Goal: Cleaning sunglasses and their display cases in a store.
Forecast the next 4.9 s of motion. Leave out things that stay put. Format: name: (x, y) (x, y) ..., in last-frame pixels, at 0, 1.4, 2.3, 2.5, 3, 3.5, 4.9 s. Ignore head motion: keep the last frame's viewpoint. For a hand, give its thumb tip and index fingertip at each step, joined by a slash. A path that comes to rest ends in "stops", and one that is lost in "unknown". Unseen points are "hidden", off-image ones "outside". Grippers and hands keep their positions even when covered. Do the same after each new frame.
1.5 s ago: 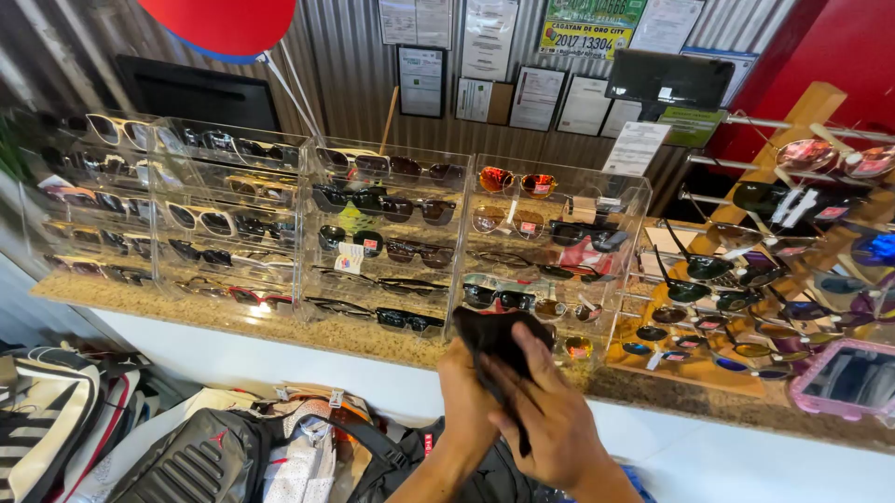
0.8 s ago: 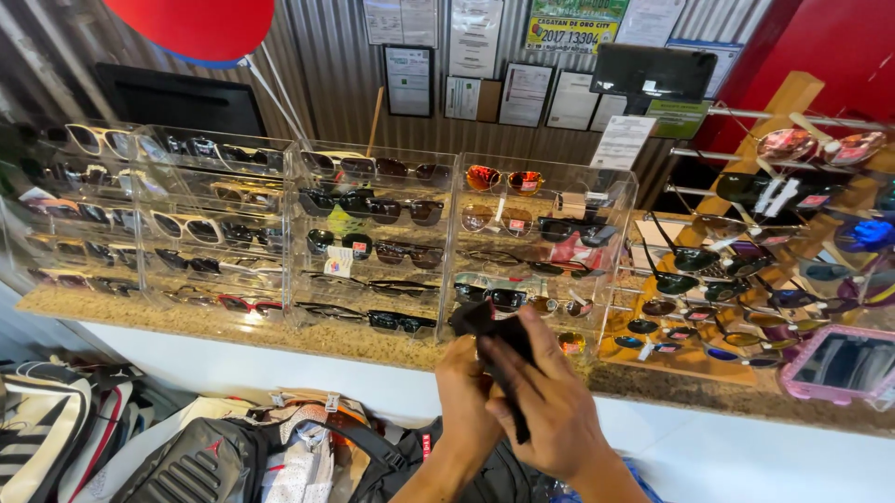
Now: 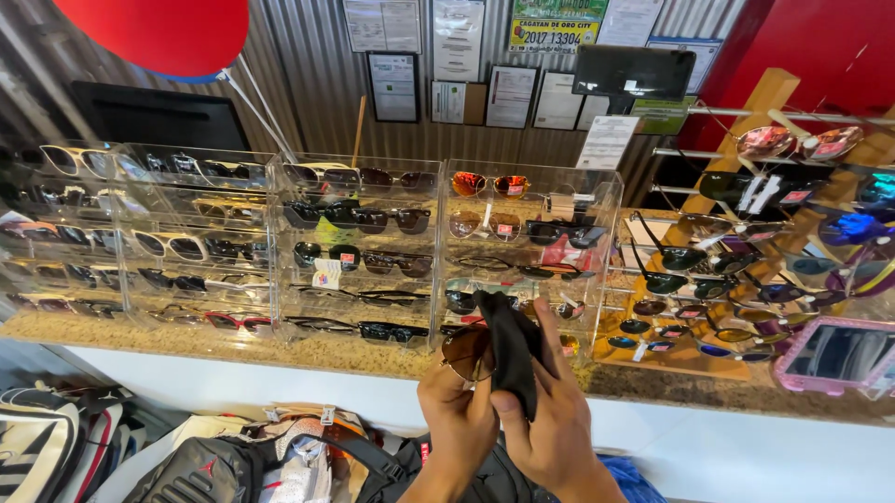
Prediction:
black cleaning cloth: (512, 349) (520, 321) (541, 373) (549, 372) (570, 400) (557, 390) (544, 437)
dark brown aviator sunglasses: (471, 355) (469, 353) (476, 362) (486, 374) (509, 387) (499, 381) (503, 367)
left hand: (493, 364)/(496, 356) (481, 360)/(489, 366) (479, 358)/(491, 340) (490, 377)/(503, 354) (505, 394)/(521, 375) (500, 387)/(512, 370) (496, 370)/(507, 363)
right hand: (498, 391)/(496, 335) (505, 405)/(513, 340) (579, 389)/(568, 352) (577, 395)/(561, 378) (601, 381)/(564, 383) (570, 413)/(553, 352) (574, 355)/(519, 329)

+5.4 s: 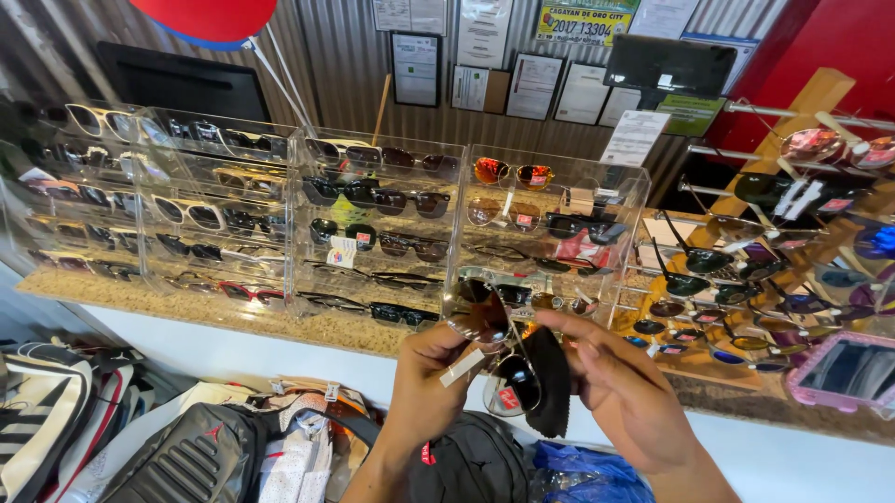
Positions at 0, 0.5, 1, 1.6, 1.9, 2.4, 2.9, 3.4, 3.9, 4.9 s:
black cleaning cloth: (548, 380) (545, 407) (537, 387) (541, 394) (537, 411) (581, 390) (574, 405) (571, 377) (575, 390) (601, 417)
dark brown aviator sunglasses: (499, 349) (496, 346) (499, 352) (490, 352) (495, 352) (527, 369) (530, 373) (525, 369) (523, 369) (468, 343)
left hand: (491, 349)/(500, 333) (487, 346)/(503, 327) (497, 350)/(508, 340) (488, 350)/(500, 327) (490, 349)/(504, 336) (517, 383)/(535, 375) (506, 396)/(524, 394) (512, 372)/(529, 362) (506, 378)/(525, 354) (467, 348)/(482, 335)
right hand: (582, 351)/(538, 315) (552, 364)/(523, 298) (566, 350)/(530, 303) (567, 378)/(543, 347) (571, 392)/(538, 369) (612, 335)/(543, 302) (612, 360)/(541, 301) (620, 321)/(543, 296) (597, 343)/(546, 314) (603, 384)/(582, 361)

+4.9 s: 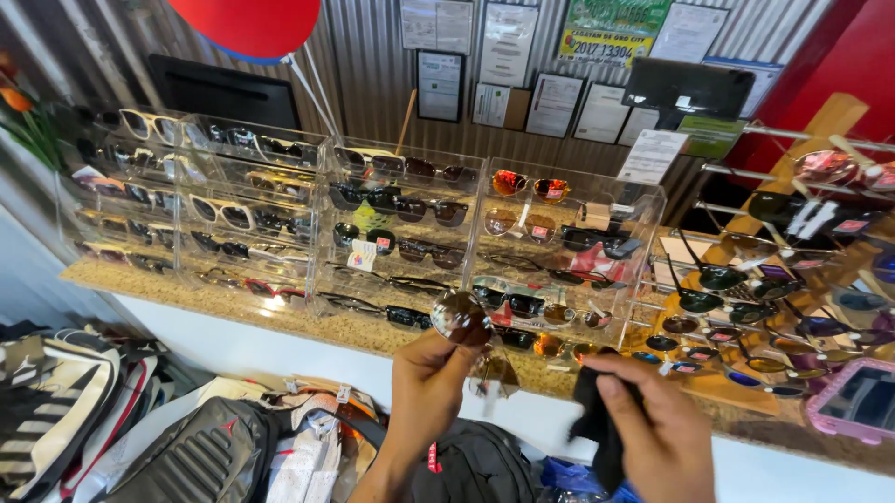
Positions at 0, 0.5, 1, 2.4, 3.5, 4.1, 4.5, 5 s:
black cleaning cloth: (601, 419) (592, 395) (597, 374) (547, 387) hidden hidden hidden hidden
dark brown aviator sunglasses: (475, 342) (514, 359) (520, 358) (475, 352) (590, 176) (596, 189) (596, 194) (591, 195)
left hand: (475, 348)/(489, 336) (510, 362)/(525, 346) (512, 360)/(525, 354) (454, 364)/(465, 358) (439, 392)/(444, 374) (436, 436)/(443, 416) (428, 439)/(436, 421) (420, 436)/(427, 422)
right hand: (604, 387)/(585, 365) (554, 367)/(541, 358) (555, 376)/(548, 376) (498, 356)/(493, 357) (602, 173)/(602, 172) (611, 184)/(610, 184) (610, 187)/(608, 189) (614, 189)/(607, 192)

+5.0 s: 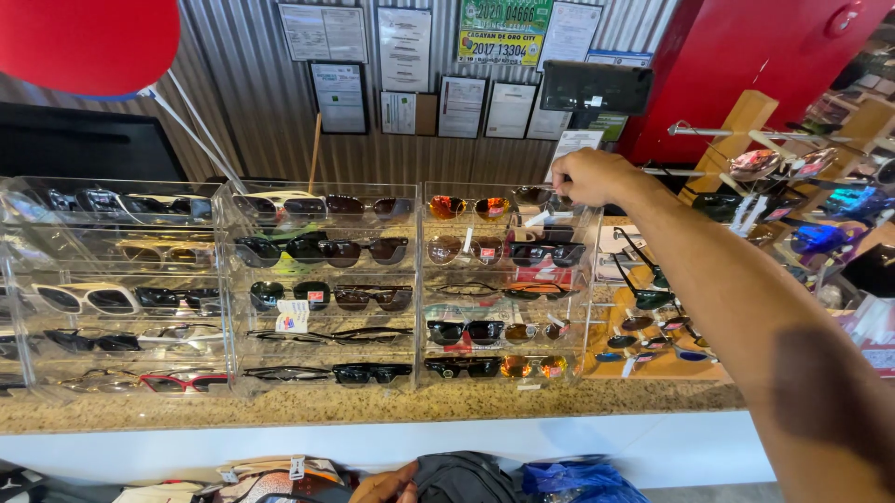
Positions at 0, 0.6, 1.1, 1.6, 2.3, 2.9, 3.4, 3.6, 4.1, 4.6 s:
left hand: (410, 491)/(414, 471) (408, 494)/(413, 470) (408, 493)/(415, 472) (409, 494)/(414, 473) (402, 498)/(410, 476) (410, 499)/(409, 475) (428, 501)/(427, 482) outside/(439, 487) outside/(427, 494) outside/(414, 498)
right hand: (568, 192)/(561, 195) (567, 191)/(558, 198) (566, 180)/(560, 181) (563, 187)/(558, 187) (564, 197)/(557, 203) (536, 175)/(529, 169) (512, 298)/(504, 292) (515, 265)/(510, 258) (479, 243)/(478, 241) (469, 245)/(456, 240)

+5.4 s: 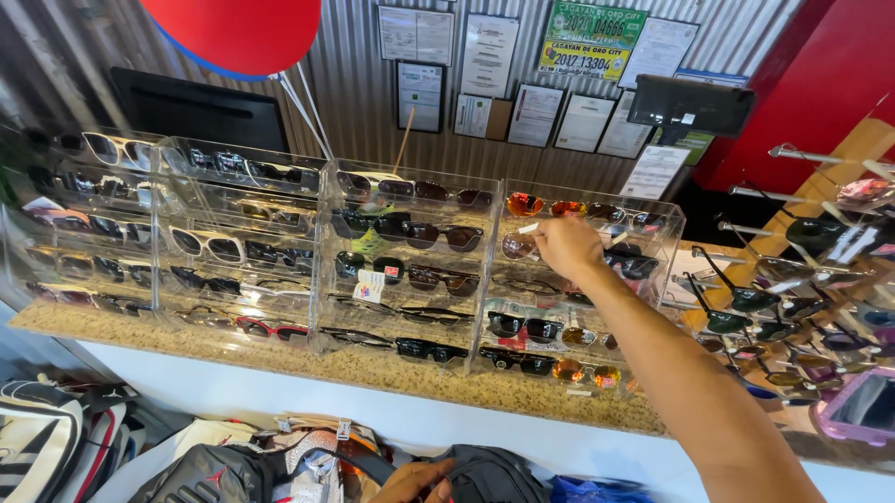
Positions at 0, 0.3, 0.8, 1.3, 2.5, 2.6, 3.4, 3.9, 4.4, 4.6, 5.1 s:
black cleaning cloth: hidden hidden hidden (602, 299) outside outside outside hidden hidden hidden hidden
round light brown sunglasses: (536, 246) (539, 241) (548, 232) (557, 266) outside outside stops
left hand: (447, 489)/(447, 467) (446, 491)/(454, 471) (460, 486)/(458, 469) (475, 473)/(479, 453) outside outside outside (551, 459)/(551, 433) (517, 499)/(515, 472) stops
right hand: (545, 239)/(541, 240) (547, 236)/(540, 234) (562, 222)/(557, 223) (566, 264)/(562, 265) outside outside outside (640, 289)/(636, 284) (628, 275)/(626, 271) stops

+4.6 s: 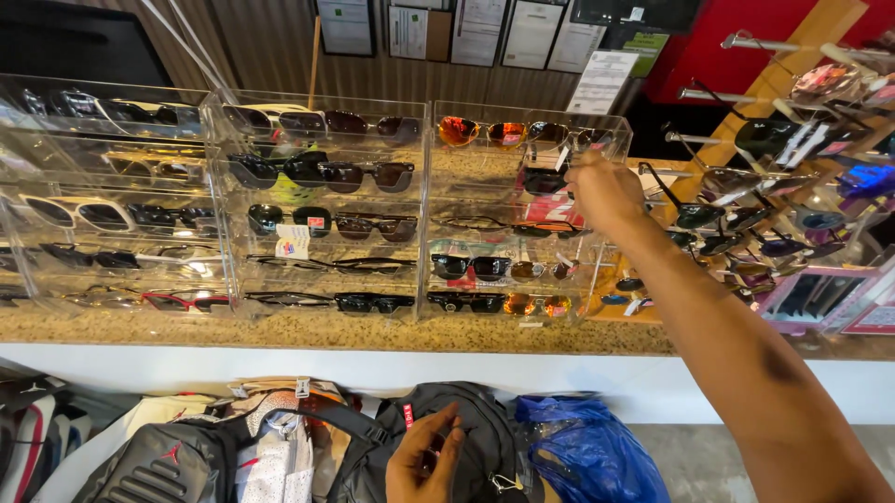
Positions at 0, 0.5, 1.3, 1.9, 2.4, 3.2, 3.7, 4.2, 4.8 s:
black-framed sunglasses: (559, 180) (556, 180) (466, 445) (467, 431) (465, 447) stops
left hand: (461, 438)/(456, 413) (462, 434)/(459, 410) (398, 493)/(397, 478) (404, 499)/(402, 483) (440, 434)/(439, 416) (432, 435)/(425, 412) stops
right hand: (582, 184)/(570, 183) (573, 185)/(565, 180) (479, 461)/(481, 458) (478, 452)/(478, 438) (553, 239)/(553, 226) (533, 207)/(526, 203) stops

